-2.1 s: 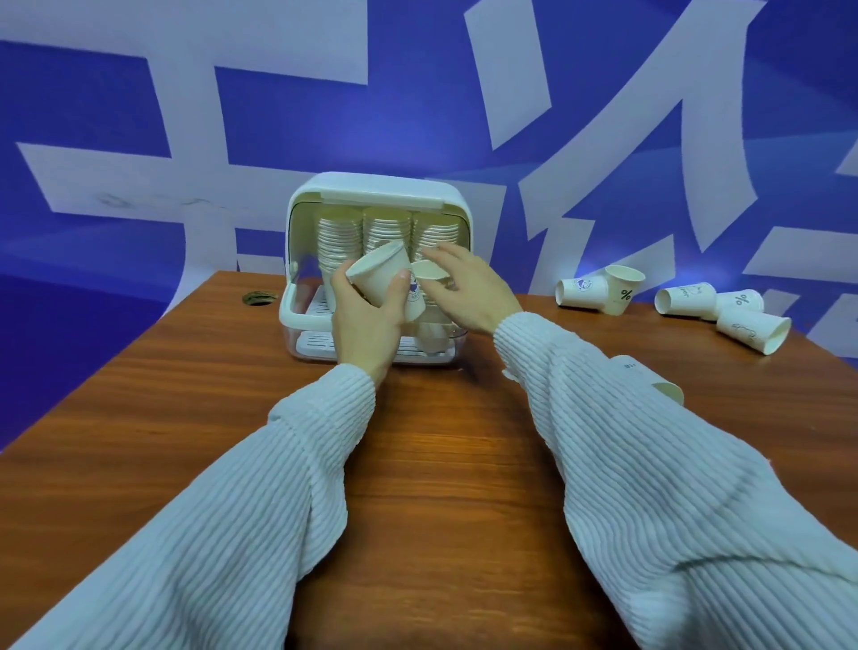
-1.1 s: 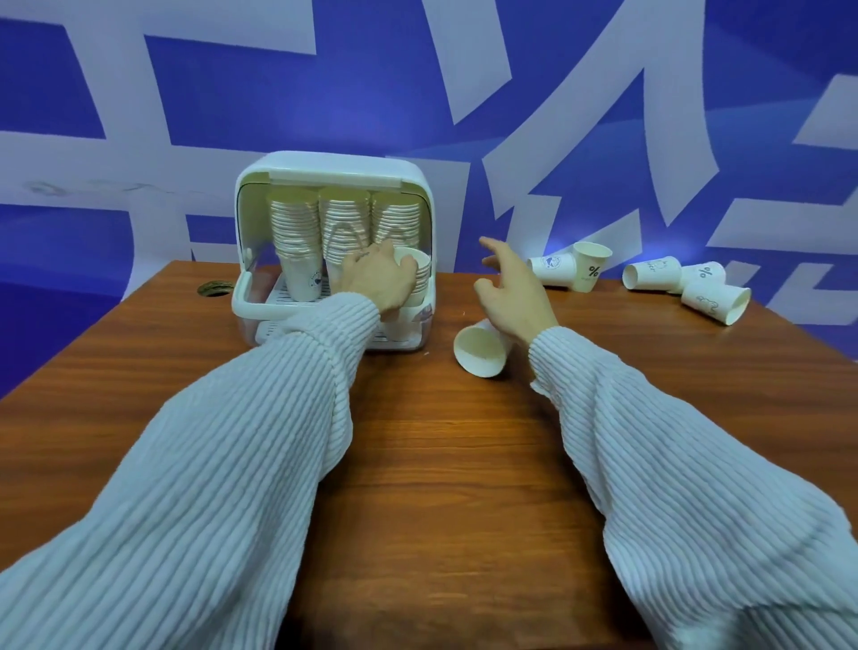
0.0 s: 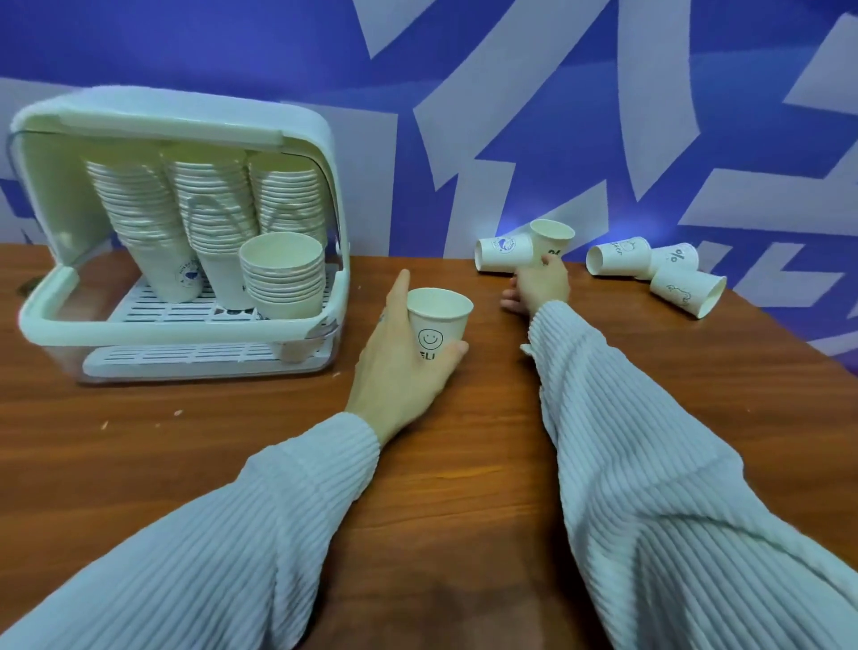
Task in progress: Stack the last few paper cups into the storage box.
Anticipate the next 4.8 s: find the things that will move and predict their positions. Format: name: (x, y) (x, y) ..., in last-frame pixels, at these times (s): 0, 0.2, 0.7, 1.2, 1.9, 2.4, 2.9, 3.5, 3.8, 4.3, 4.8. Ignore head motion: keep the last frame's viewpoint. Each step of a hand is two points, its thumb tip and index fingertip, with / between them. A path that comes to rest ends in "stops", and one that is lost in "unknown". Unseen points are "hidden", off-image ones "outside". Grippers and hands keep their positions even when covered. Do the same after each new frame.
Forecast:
paper cup with smiley face: (437, 323) (439, 323) (402, 327) (96, 317) (113, 169) (275, 249) hidden hidden hidden hidden hidden
paper cup with blue logo: (503, 253) (499, 251) (489, 218) (262, 216) (282, 253) hidden hidden hidden hidden hidden hidden
paper cup with percent sign: (551, 240) (551, 240) (551, 240) (551, 240) (551, 240) (551, 240) (551, 240) (549, 245) (545, 255) (559, 322) (550, 314)
left hand: (465, 341)/(401, 265) (466, 342)/(402, 263) (442, 340)/(360, 258) (226, 301)/(90, 215) (242, 197)/(135, 124) (286, 228)/(272, 218) (489, 311)/(491, 285) (539, 323)/(516, 295) (544, 329)/(488, 250) (575, 334)/(553, 272) (572, 323)/(534, 265)
right hand: (527, 275)/(529, 259) (522, 276)/(517, 267) (521, 221)/(517, 225) (281, 224)/(271, 220) (312, 256)/(322, 179) (373, 274)/(388, 218) (490, 291)/(497, 256) (557, 259)/(558, 227) (573, 264)/(567, 266) (682, 292)/(680, 280) (707, 298)/(699, 285)

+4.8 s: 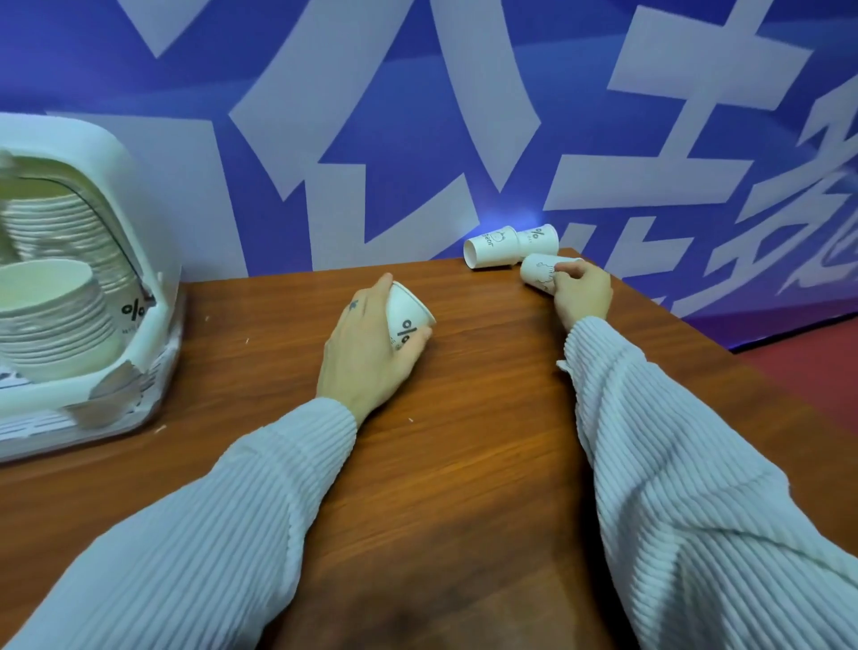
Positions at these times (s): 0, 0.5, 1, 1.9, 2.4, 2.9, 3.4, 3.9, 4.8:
paper cup with percent sign: (406, 318) (326, 330) outside outside (51, 274) hidden hidden hidden hidden
paper cup with line drawing: (546, 273) (406, 297) outside (17, 281) hidden hidden hidden hidden hidden
paper cup with percent sign: (538, 241) (538, 241) (538, 241) (538, 241) (538, 241) (538, 241) (538, 241) (537, 253) (464, 300)
left hand: (427, 324)/(382, 269) (362, 332)/(298, 268) outside outside (47, 264)/(39, 241) (407, 347)/(406, 304) (483, 320)/(464, 294) (482, 320)/(463, 291) (476, 323)/(439, 273)
right hand: (563, 278)/(556, 266) (445, 318)/(448, 302) (13, 216)/outside (85, 295)/(68, 218) (190, 300)/(198, 229) (434, 311)/(442, 273) (545, 258)/(548, 243) (559, 252)/(557, 245) (491, 251)/(485, 252)

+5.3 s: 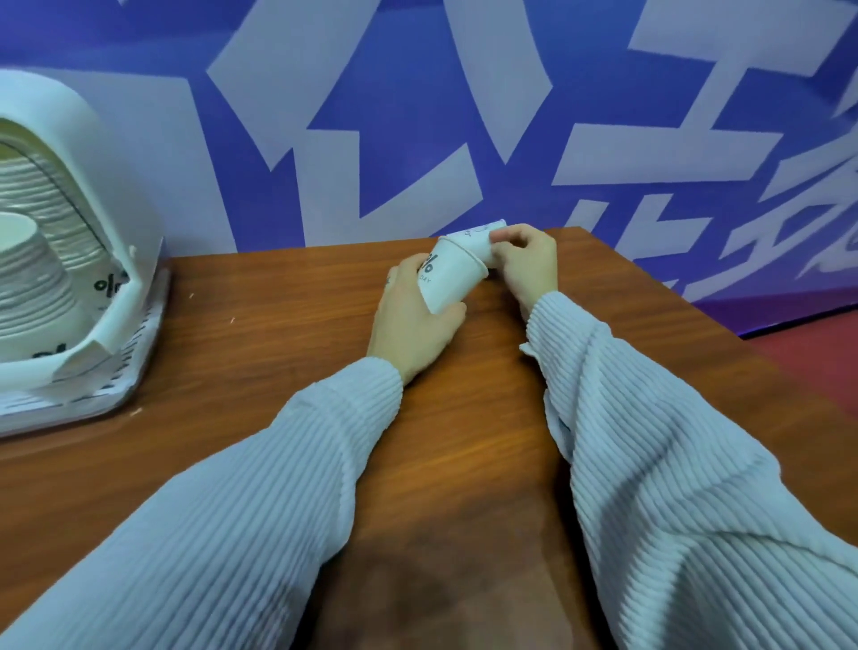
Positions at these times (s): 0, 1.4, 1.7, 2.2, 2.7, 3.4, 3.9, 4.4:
paper cup with percent sign: (449, 275) outside outside outside hidden hidden hidden hidden
paper cup with cartoon and lettering: (480, 239) outside outside hidden hidden hidden hidden hidden
short stack of paper cups: (30, 292) (30, 292) (30, 292) (30, 292) outside outside outside outside
clear storage box lid: (20, 131) (20, 131) (20, 131) (20, 131) (20, 131) outside outside (21, 212)
left hand: (463, 305)/(431, 255) outside outside outside outside outside outside outside
right hand: (496, 252)/(488, 239) outside outside (18, 231)/(30, 158) outside outside outside outside

